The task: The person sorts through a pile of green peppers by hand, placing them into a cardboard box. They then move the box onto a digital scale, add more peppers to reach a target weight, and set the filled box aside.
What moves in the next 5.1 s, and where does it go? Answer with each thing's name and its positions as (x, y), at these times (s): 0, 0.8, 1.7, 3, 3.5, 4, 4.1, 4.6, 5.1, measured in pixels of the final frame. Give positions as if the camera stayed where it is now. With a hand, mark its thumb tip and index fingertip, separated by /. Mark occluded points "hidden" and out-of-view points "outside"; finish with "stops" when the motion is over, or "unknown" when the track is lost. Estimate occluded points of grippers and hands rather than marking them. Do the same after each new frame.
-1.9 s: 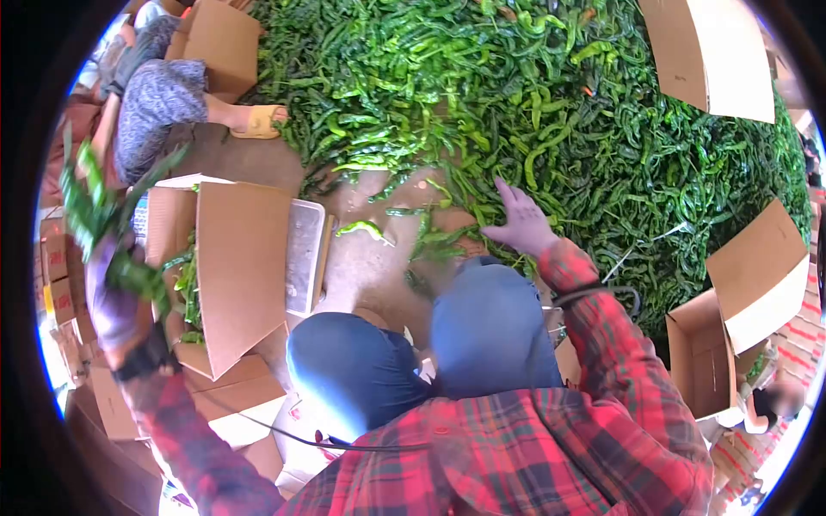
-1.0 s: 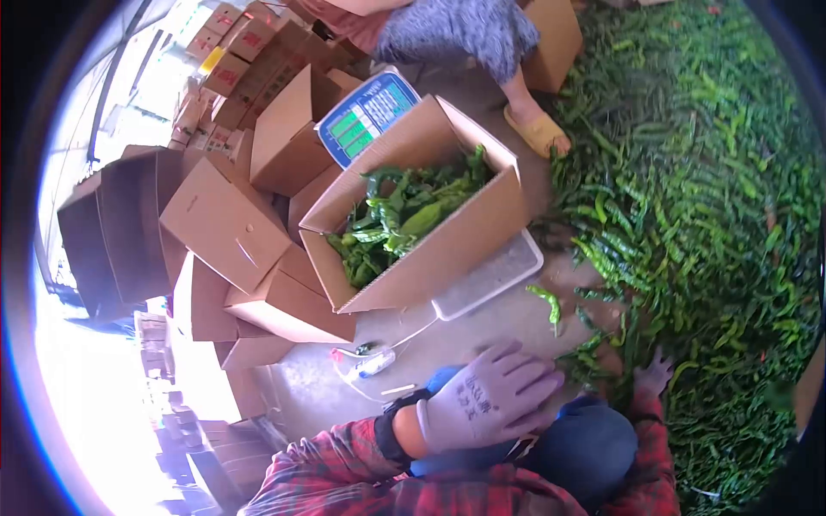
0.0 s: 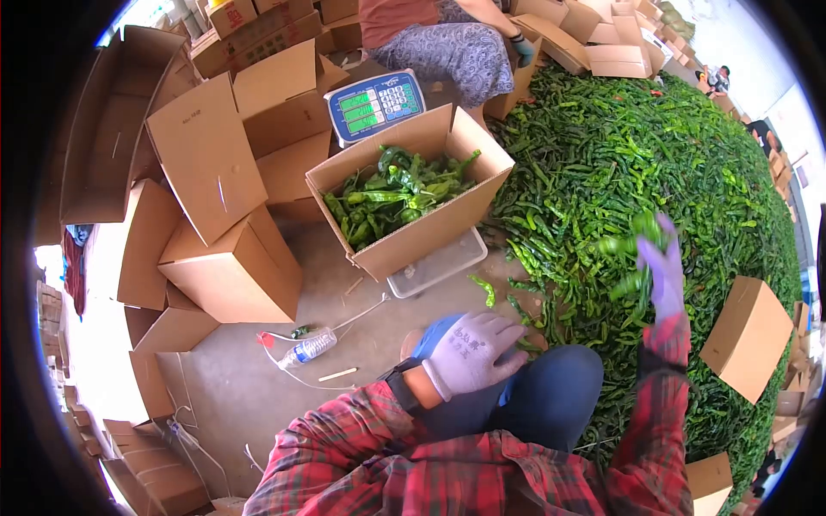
light green pepper: hidden hidden hidden hidden (622, 292) (548, 102) (525, 94) hidden hidden
dark green pepper: hidden hidden hidden hidden hidden hidden (393, 153) (361, 143) hidden
left hand: (521, 357)/(523, 333) (515, 360)/(517, 338) (501, 360)/(509, 323) (366, 290)/(367, 274) (336, 255)/(340, 243) (378, 165)/(372, 169) (393, 156)/(381, 170) (364, 150)/(354, 146) (447, 305)/(438, 276)
right hand: (641, 244)/(654, 220) (519, 136)/(499, 139) (537, 272)/(552, 234) (616, 340)/(630, 330) (615, 302)/(619, 302) (536, 112)/(536, 114) (514, 101)/(514, 98) (463, 158)/(473, 123) (475, 295)/(449, 263)

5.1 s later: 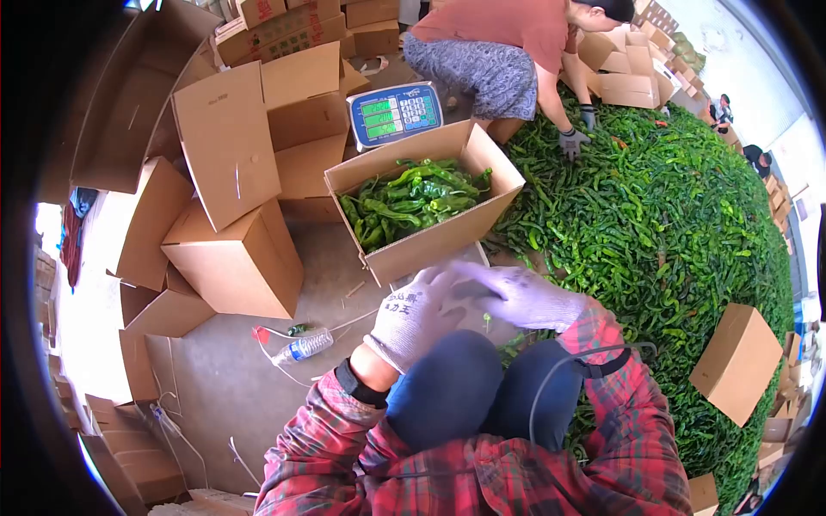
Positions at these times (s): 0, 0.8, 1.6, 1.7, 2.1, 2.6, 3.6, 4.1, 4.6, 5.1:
cardboard box of green peppers: (423, 201) (419, 227) (421, 238) (421, 239) (421, 240) (421, 240) (421, 240) (421, 240) (369, 270) (280, 398)
plastic water bottle: (305, 347) (305, 347) (305, 347) (305, 347) (305, 347) (311, 342) (312, 334) (309, 234) (315, 242) (320, 249)
left hand: (460, 307)/(453, 280) (406, 284)/(399, 279) (403, 295)/(393, 286) (394, 292)/(384, 273) (290, 316)/(290, 309) (312, 353)/(302, 347) (312, 316)/(294, 317) (337, 246)/(340, 247) (274, 321)/(277, 322) (240, 438)/(246, 437)
right hand: (485, 300)/(464, 269) (558, 429)/(557, 425) (552, 405)/(551, 399) (551, 406)/(550, 400) (558, 413)/(558, 410) (569, 417)/(572, 416) (554, 513)/(555, 511) (650, 413)/(656, 398) (470, 256)/(484, 265) (335, 376)/(343, 370)

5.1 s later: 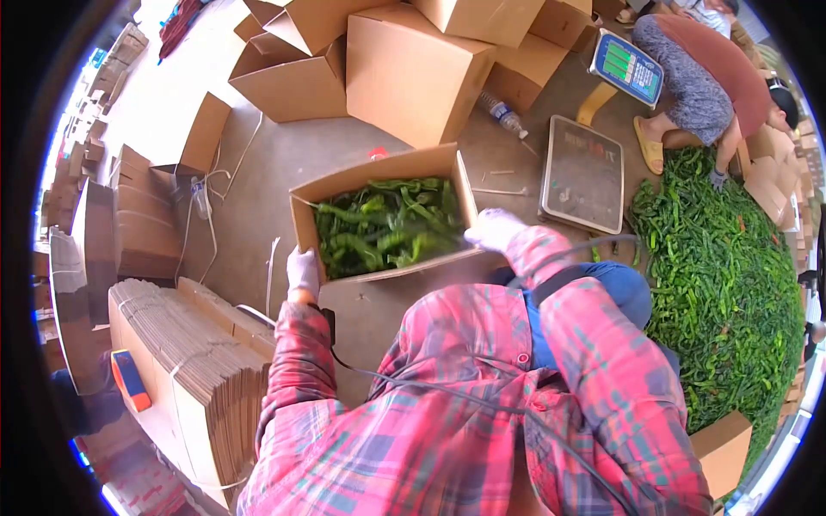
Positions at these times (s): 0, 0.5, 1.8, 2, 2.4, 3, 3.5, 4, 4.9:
cardboard box of green peppers: (385, 219) (369, 219) (347, 223) (347, 223) (336, 226) (265, 232) (246, 195) hidden hidden
empty cardboard box: (718, 451) (718, 451) (718, 451) (718, 451) (718, 451) (718, 451) (718, 451) (718, 451) (723, 469)
left hand: (310, 237)/(316, 240) (289, 241)/(287, 236) (323, 221)/(309, 205) (404, 239)/(378, 206) (353, 250)/(343, 245) (255, 260)/(273, 243) (232, 203)/(250, 190) unknown
right hand: (478, 227)/(483, 227) (458, 231)/(466, 232) (529, 244)/(534, 202) (585, 253)/(596, 211) (607, 285)/(617, 249) (603, 278)/(614, 246) (581, 245)/(590, 216) (692, 297)/(700, 277) (691, 480)/(684, 479)

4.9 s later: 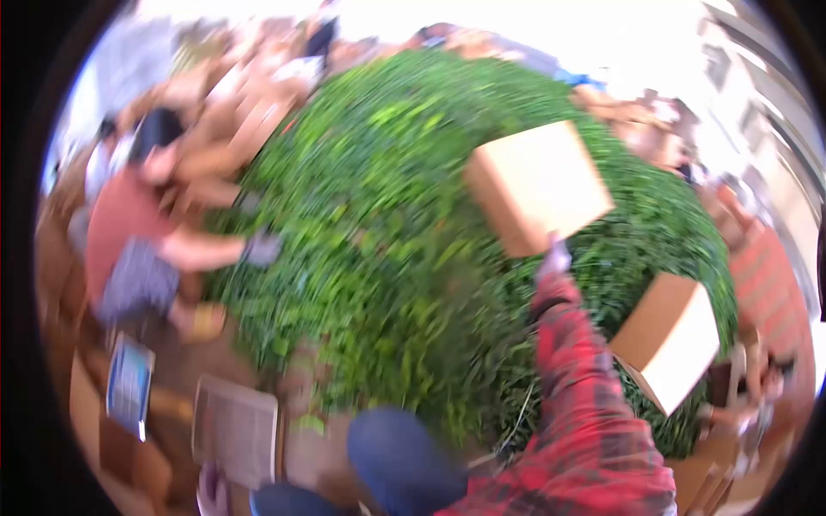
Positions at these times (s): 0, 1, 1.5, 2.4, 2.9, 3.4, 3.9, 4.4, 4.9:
empty cardboard box: (539, 188) (206, 445) stops
left hand: (223, 480)/(215, 463) outside/(203, 499) outside (300, 459)/(301, 459) (325, 400)/(315, 402) (326, 376)/(315, 377) (335, 376)/(318, 380) (335, 365)/(340, 350) (365, 374)/(369, 366)
right hand: (555, 232)/(554, 239) (245, 391)/(238, 398) (202, 400)/(176, 388) (266, 387)/(254, 381) (369, 397)/(354, 381) (442, 393)/(466, 387) (403, 372)/(403, 367) (513, 345)/(507, 346) (638, 465)/(639, 463)

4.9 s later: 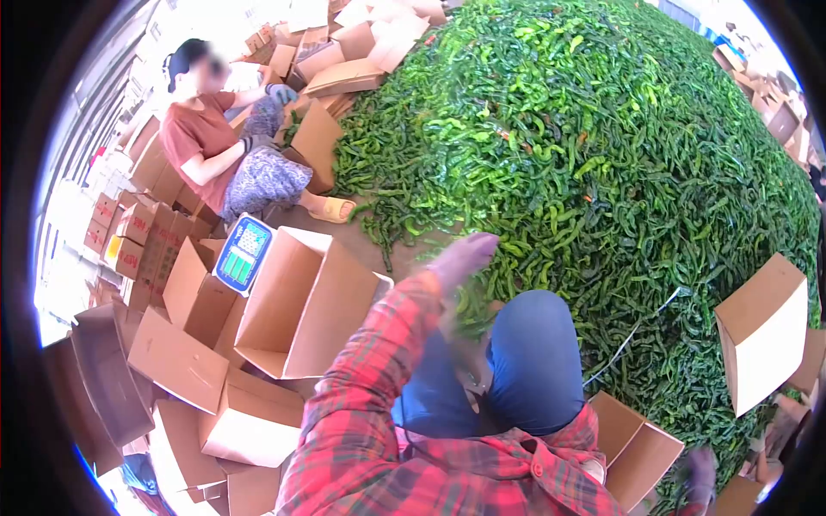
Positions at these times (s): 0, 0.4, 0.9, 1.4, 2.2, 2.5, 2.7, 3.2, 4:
left hand: (491, 246)/(496, 242) (488, 232)/(493, 237) (449, 306)/(443, 315) (467, 277)/(447, 281) (457, 278)/(448, 287) (457, 281)/(449, 287) (457, 280)/(450, 285) (458, 281)/(451, 285) (475, 264)/(479, 265)
right hand: (694, 453)/(695, 452) (673, 451)/(681, 445) (589, 345)/(587, 358) (568, 307)/(551, 315) (567, 309)/(555, 335) (567, 311)/(558, 337) (566, 310)/(555, 335) (566, 310)/(556, 336) (559, 307)/(549, 316)

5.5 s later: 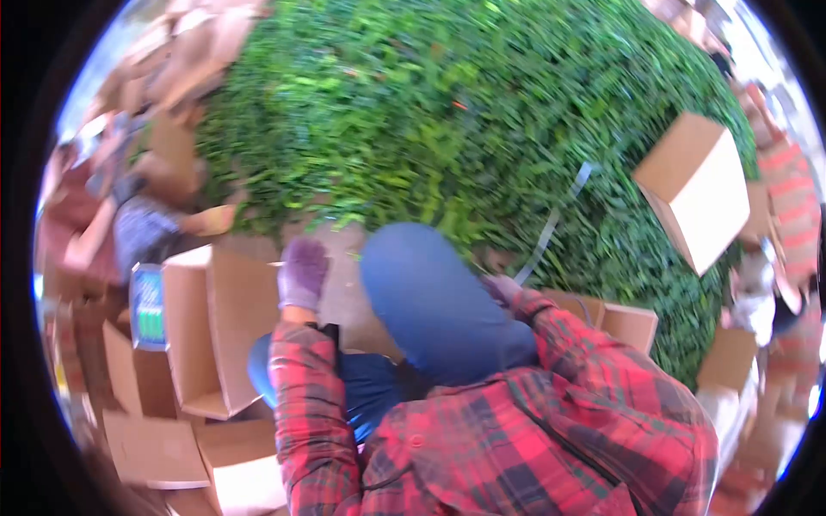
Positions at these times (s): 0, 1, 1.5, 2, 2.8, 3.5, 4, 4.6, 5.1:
large bunch of green peppers: hidden (413, 204) (417, 203) (426, 205) (422, 183) (207, 161) (147, 340) (187, 328) (209, 328)
left hand: (291, 244)/(304, 237) (347, 209)/(352, 212) (369, 208)/(381, 210) (383, 196)/(396, 199) (418, 180)/(411, 174) (198, 194)/(190, 164) (142, 353)/(132, 336) (186, 335)/(180, 329) (208, 345)/(198, 356)
right hand: (484, 295)/(485, 286) (446, 205)/(458, 215) (450, 171)/(479, 164) (456, 164)/(477, 168) (439, 178)/(442, 175) (234, 166)/(233, 138) (149, 337)/(145, 317) (183, 317)/(174, 296) (161, 262)/(165, 250)

